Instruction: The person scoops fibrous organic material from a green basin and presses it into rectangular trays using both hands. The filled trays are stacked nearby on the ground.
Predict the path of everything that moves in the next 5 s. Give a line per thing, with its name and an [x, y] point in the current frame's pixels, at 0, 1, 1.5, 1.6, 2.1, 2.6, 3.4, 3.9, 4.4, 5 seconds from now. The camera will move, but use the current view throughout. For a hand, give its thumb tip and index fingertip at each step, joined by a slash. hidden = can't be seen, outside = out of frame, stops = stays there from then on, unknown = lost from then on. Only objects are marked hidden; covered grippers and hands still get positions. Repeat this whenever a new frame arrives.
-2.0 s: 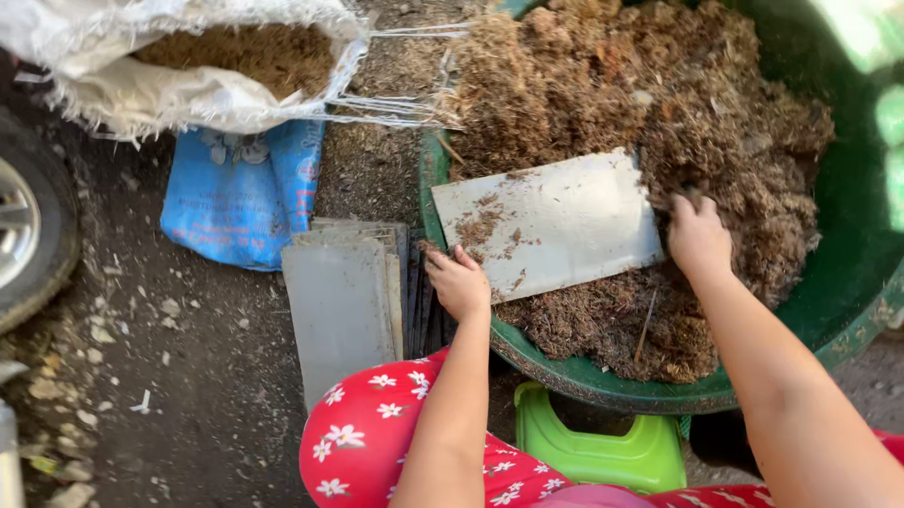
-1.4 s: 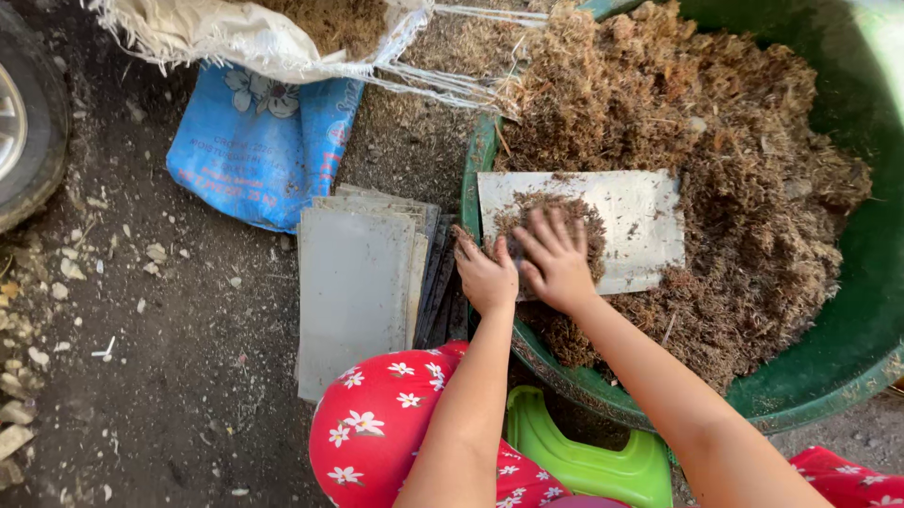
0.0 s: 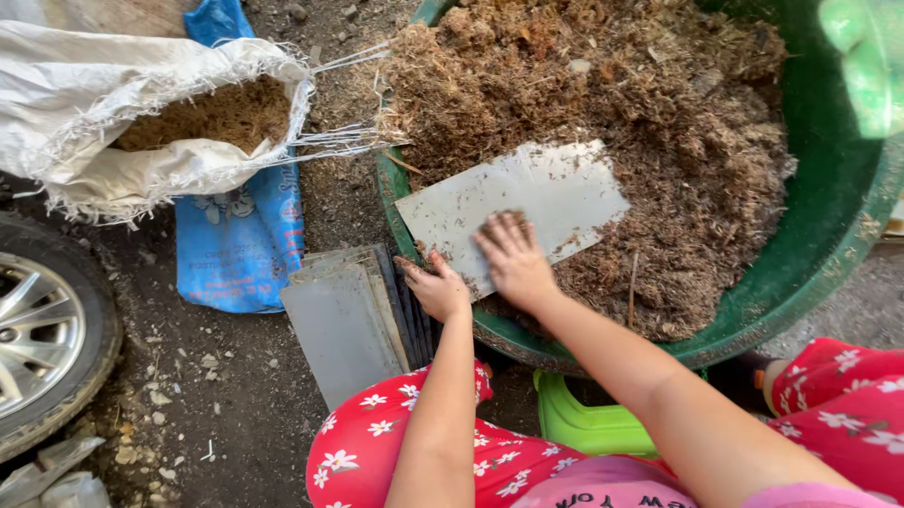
pale grey rectangular metal tray: [511, 216] [521, 193] [520, 186] [520, 186] [479, 113] [516, 124] [524, 135] [482, 165] [490, 205] [500, 222]
left hand: [432, 249]/[399, 258] [404, 187]/[426, 197] [425, 143]/[410, 136] [422, 147]/[404, 135] [477, 228]/[466, 219] [468, 159]/[444, 141] [446, 84]/[421, 73] [414, 200]/[394, 201] [428, 250]/[399, 259] [436, 260]/[402, 260]
right hand: [494, 260]/[481, 228] [575, 277]/[612, 230] [582, 292]/[576, 243] [585, 286]/[574, 243] [580, 285]/[578, 239] [562, 300]/[562, 242] [563, 307]/[558, 253] [583, 289]/[572, 235] [565, 226]/[576, 190] [533, 186]/[529, 160]

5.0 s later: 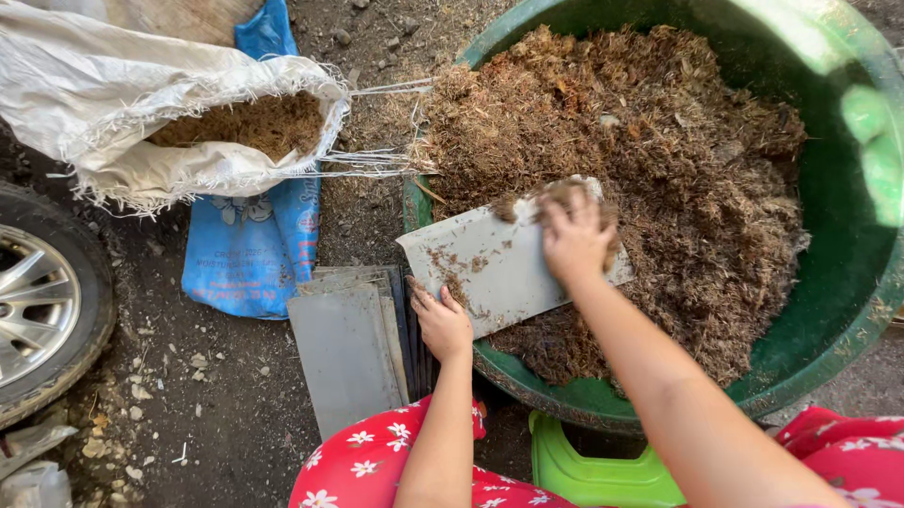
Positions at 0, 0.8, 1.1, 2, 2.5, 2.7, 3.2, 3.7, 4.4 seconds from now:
pale grey rectangular metal tray: [511, 257] [510, 260] [507, 251] [518, 215] [563, 128] [544, 188] [467, 236] [475, 236] [504, 252]
left hand: [444, 287]/[411, 283] [440, 286]/[403, 277] [439, 280]/[406, 272] [444, 194]/[425, 188] [497, 96]/[500, 71] [444, 175]/[456, 166] [376, 245]/[364, 229] [381, 249]/[370, 233] [413, 247]/[407, 236]
right hand: [548, 226]/[546, 200] [533, 206]/[524, 190] [592, 242]/[602, 222] [613, 278]/[630, 229] [561, 302]/[591, 251] [538, 326]/[539, 265] [553, 331]/[536, 287] [535, 339]/[531, 290] [569, 298]/[573, 248]

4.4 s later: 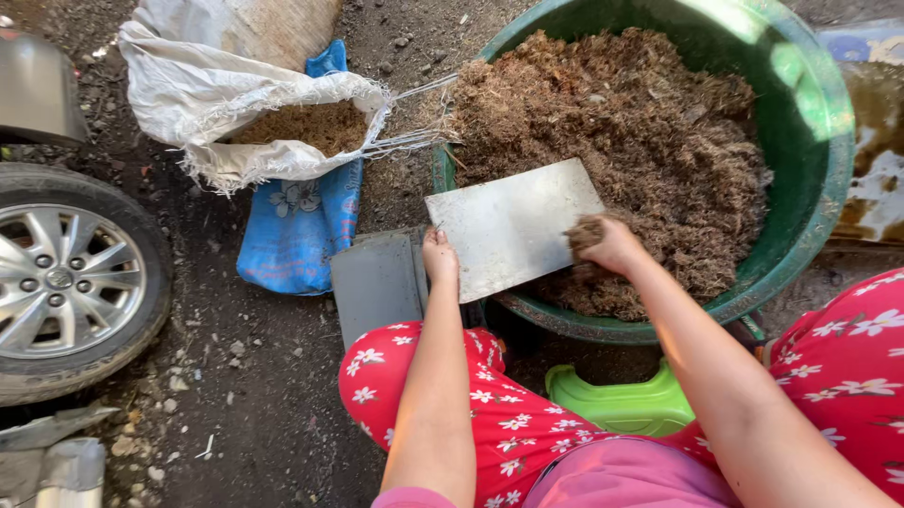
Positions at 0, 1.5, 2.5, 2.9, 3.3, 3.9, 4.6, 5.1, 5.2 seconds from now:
pale grey rectangular metal tray: [517, 227] [522, 252] [538, 240] [546, 232] stops
left hand: [438, 221]/[433, 216] [455, 272]/[433, 274] [472, 256]/[452, 256] [445, 264]/[449, 257] [442, 263]/[453, 251] [441, 267]/[453, 254] [444, 259]/[451, 253] [438, 262]/[446, 260] [446, 259]/[443, 258]
right hand: [575, 262]/[578, 223] [516, 228]/[516, 218] [567, 252]/[589, 238] [539, 207]/[558, 182] [471, 194]/[467, 180] [454, 254]/[445, 225] [541, 188]/[540, 190] [506, 263]/[493, 235] [540, 248]/[528, 221]

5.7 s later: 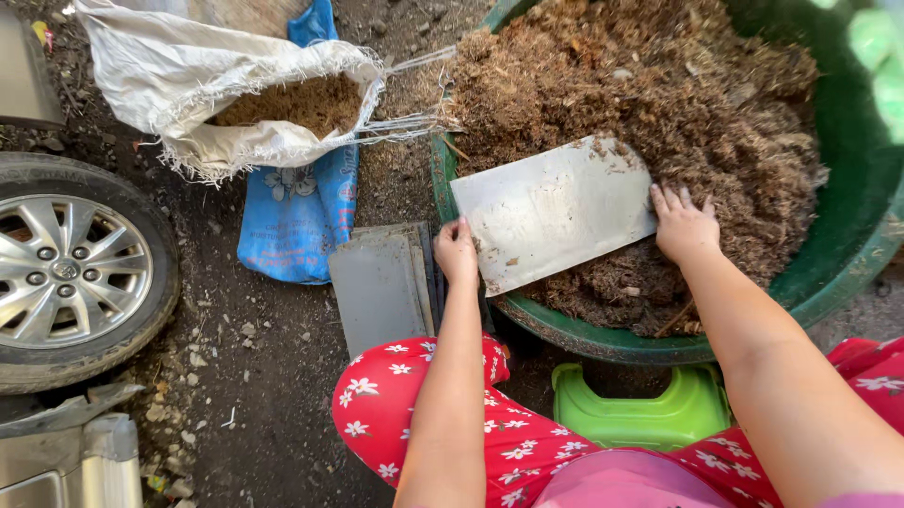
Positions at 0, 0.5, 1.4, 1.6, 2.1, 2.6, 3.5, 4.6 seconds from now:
pale grey rectangular metal tray: [554, 213] [609, 144] [233, 267] [324, 333] [365, 305] stops
left hand: [464, 213]/[465, 221] [596, 97]/[579, 101] [187, 308]/[183, 294] [298, 370]/[306, 356] [310, 337]/[277, 373] [516, 197]/[517, 145] [516, 211]/[511, 174] [530, 136]/[507, 112]
right hand: [661, 213]/[647, 175] [695, 185]/[682, 164] [738, 168]/[699, 169] [762, 167]/[718, 173] [710, 200]/[692, 176] outside outside outside

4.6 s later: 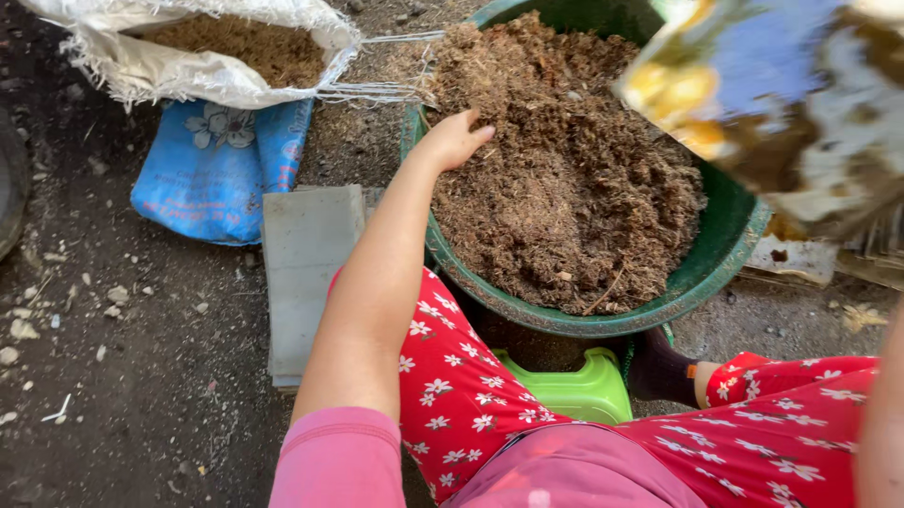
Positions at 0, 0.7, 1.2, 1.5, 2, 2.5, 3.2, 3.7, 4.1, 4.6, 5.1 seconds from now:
brown-stained rectangular metal tray: [777, 99] [505, 160] [469, 174] [442, 183] [453, 176] [441, 160] [521, 185] [546, 190] [547, 208] [551, 199] [516, 188]
left hand: [497, 125]/[477, 104] [416, 154]/[412, 162] [405, 169]/[393, 177] [387, 176]/[368, 189] [409, 168]/[389, 179] [397, 153]/[380, 163] [460, 223]/[460, 233] [478, 219]/[464, 208] [504, 251]/[490, 252] [496, 240]/[487, 239] [456, 189]/[447, 180]
right hand: outside/[885, 78] [627, 130]/[624, 134] [656, 187]/[698, 183] [641, 187]/[685, 197] [563, 185]/[582, 193] [534, 156]/[559, 142] [461, 107]/[504, 58] [500, 132]/[492, 95] [526, 177]/[532, 136] [515, 218]/[526, 186] [471, 183]/[479, 165]

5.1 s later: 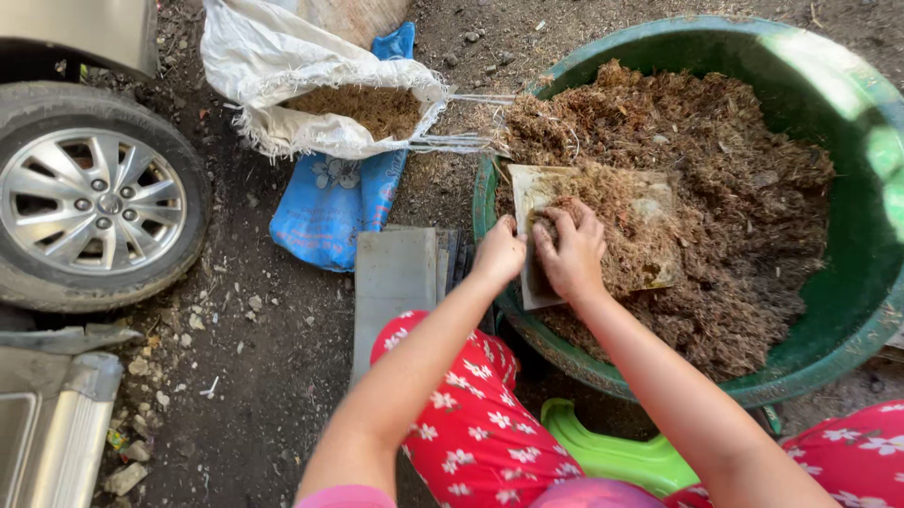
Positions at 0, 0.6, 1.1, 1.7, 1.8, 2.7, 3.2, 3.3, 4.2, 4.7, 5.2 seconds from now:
brown-stained rectangular metal tray: [593, 233] [578, 245] [584, 232] [585, 234] [586, 234] [589, 219] [595, 213] [595, 213] [591, 219] [591, 224] [604, 209]
left hand: [528, 232]/[521, 223] [510, 245]/[500, 235] [507, 227]/[497, 210] [513, 228]/[502, 217] [515, 227]/[504, 213] [525, 205]/[515, 187] [529, 172]/[534, 193] [528, 169]/[536, 196] [519, 178]/[518, 201] [519, 188]/[504, 210] [530, 178]/[515, 208]
right hand: [540, 229]/[552, 211] [654, 225]/[667, 213] [546, 196]/[544, 173] [678, 251]/[684, 235] [673, 255]/[679, 238] [683, 286]/[738, 274] [611, 255]/[639, 231] [582, 236]/[606, 202] [513, 222]/[529, 194] [661, 259]/[681, 253] [532, 236]/[550, 204]

